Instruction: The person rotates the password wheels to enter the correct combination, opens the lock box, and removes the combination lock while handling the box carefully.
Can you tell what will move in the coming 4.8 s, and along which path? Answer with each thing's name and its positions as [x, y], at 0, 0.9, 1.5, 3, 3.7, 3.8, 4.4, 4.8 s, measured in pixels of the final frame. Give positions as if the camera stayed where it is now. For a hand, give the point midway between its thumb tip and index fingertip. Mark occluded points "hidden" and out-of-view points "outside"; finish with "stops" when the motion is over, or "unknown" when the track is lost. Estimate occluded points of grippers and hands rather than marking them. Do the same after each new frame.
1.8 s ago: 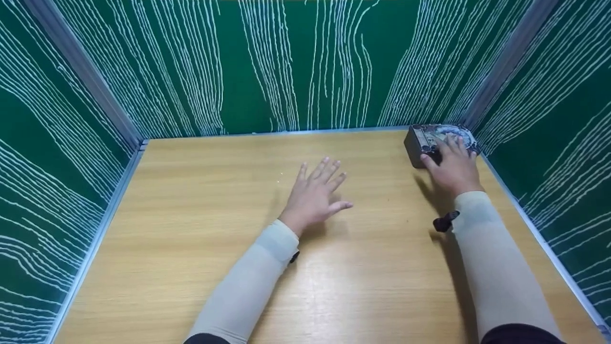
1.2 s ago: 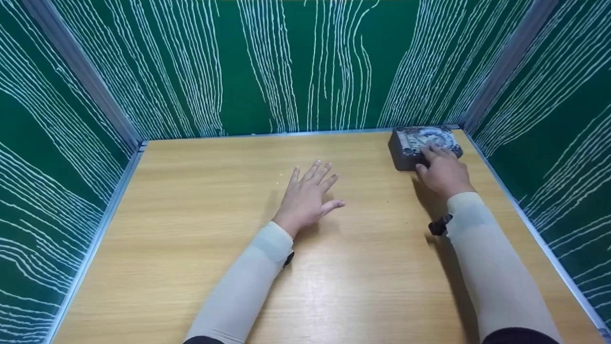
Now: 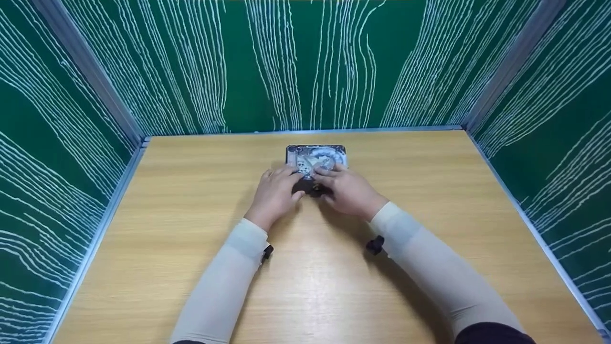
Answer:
left hand: [316, 180] [320, 198] [322, 201] [321, 195] [323, 193] [323, 191] stops
right hand: [329, 184] [335, 196] [331, 202] [330, 198] [328, 195] [328, 193] stops

